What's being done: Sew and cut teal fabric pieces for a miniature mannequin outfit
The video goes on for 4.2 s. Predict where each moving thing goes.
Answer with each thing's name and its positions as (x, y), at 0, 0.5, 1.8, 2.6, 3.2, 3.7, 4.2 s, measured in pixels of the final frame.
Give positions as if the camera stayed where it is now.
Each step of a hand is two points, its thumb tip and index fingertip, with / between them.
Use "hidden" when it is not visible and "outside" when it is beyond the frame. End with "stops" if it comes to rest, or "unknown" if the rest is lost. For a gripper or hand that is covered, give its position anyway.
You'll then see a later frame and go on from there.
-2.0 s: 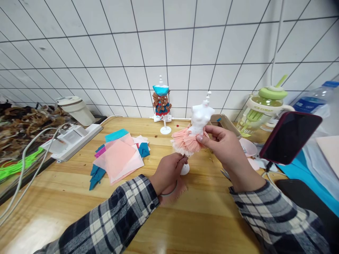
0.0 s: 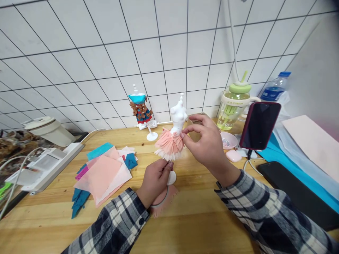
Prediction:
left hand: (172, 164)/(172, 172) (172, 162)/(174, 160) (173, 165)/(172, 176) (173, 164)/(176, 167) (171, 163)/(173, 172) stops
right hand: (183, 134)/(183, 134) (185, 133)/(185, 134) (181, 135)/(187, 121) (176, 144)/(174, 124) (177, 145)/(173, 133) (178, 139)/(179, 132) (177, 143)/(179, 131)

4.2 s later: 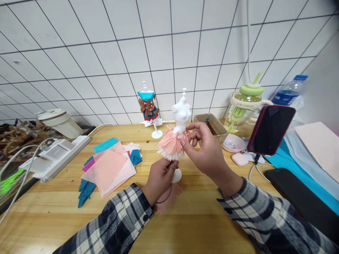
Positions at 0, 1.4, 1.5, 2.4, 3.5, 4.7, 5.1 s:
white miniature mannequin with pink skirt: (177, 136) (158, 134) (165, 138) stops
thin silver ring: (163, 194) (163, 194) (163, 194) (151, 196) (156, 187) (150, 176) (150, 174)
small peach fabric piece: (167, 199) (167, 199) (167, 199) (167, 199) (167, 199) (192, 197) (176, 214)
left hand: (177, 162)/(177, 169) (170, 155)/(174, 153) (170, 155)/(172, 154) (151, 180)/(152, 176) (154, 201)/(152, 185) (150, 188)/(153, 183) (164, 215)/(175, 204)
right hand: (184, 142)/(187, 130) (199, 144)/(197, 132) (203, 151)/(200, 140) (214, 172)/(204, 171) (209, 175)/(208, 177) (209, 181)/(210, 181) (191, 222)/(190, 228)

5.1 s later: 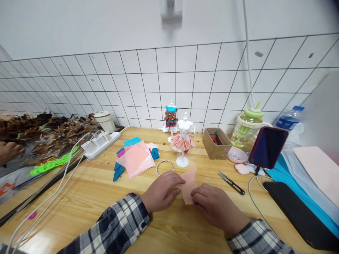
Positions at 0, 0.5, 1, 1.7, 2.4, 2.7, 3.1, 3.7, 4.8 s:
small peach fabric piece: (189, 186) (199, 183) (195, 181) (197, 182) stops
left hand: (179, 190)/(187, 185) (194, 201)/(198, 197) (187, 181)/(189, 182) (195, 204)/(196, 205) (194, 198)/(194, 200) (192, 199)/(195, 203) (196, 198)/(197, 198) (196, 199)/(198, 201) (196, 197)/(196, 201)
right hand: (197, 203)/(195, 207) (201, 213)/(197, 206) (198, 201)/(197, 204) (201, 201)/(199, 205) (201, 201)/(199, 203) (201, 200)/(200, 203) (201, 199)/(199, 201) (202, 199)/(200, 203) (203, 197)/(202, 201)

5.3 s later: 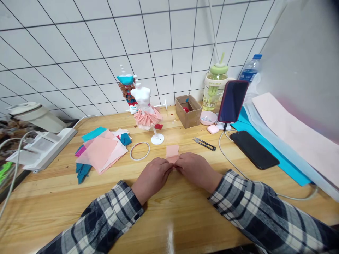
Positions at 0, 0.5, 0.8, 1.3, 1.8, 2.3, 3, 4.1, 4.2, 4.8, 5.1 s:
small peach fabric piece: (172, 155) (172, 155) (172, 154) (172, 155) (172, 157) (172, 159) (174, 164) (174, 166) (174, 166) (173, 164) (172, 163)

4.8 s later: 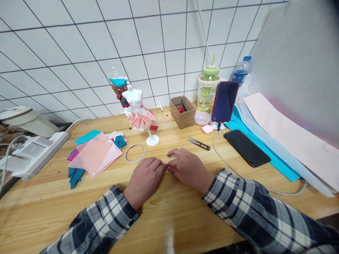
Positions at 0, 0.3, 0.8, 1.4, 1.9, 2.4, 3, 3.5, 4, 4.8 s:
small peach fabric piece: (168, 166) (167, 165) (166, 163) (163, 164) (167, 170) (170, 172) (165, 170) (158, 172) (160, 174) (169, 186)
left hand: (163, 171)/(164, 170) (163, 170)/(164, 171) (165, 165)/(165, 158) (163, 165)/(164, 164) (164, 166)/(165, 166) (166, 169)/(170, 165) (163, 167)/(166, 167) (157, 164)/(157, 165) (161, 167)/(161, 169) (172, 181)/(172, 184)
right hand: (169, 169)/(170, 169) (169, 170)/(169, 168) (168, 161)/(168, 162) (163, 164)/(163, 165) (165, 167)/(166, 164) (169, 165)/(168, 166) (165, 167)/(165, 170) (187, 145)/(185, 143) (183, 145)/(183, 147) (171, 162)/(171, 164)

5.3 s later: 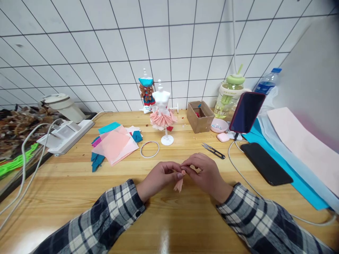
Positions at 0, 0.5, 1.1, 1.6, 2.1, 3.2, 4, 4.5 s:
small peach fabric piece: (180, 181) (178, 181) (174, 182) (175, 182) (172, 181) (180, 181) (177, 175) (177, 175)
left hand: (185, 176)/(184, 177) (181, 175)/(181, 175) (176, 177)/(178, 175) (179, 177)/(180, 178) (175, 176)/(176, 175) (182, 178)/(182, 179) (182, 168)/(180, 171) (181, 171)/(181, 174)

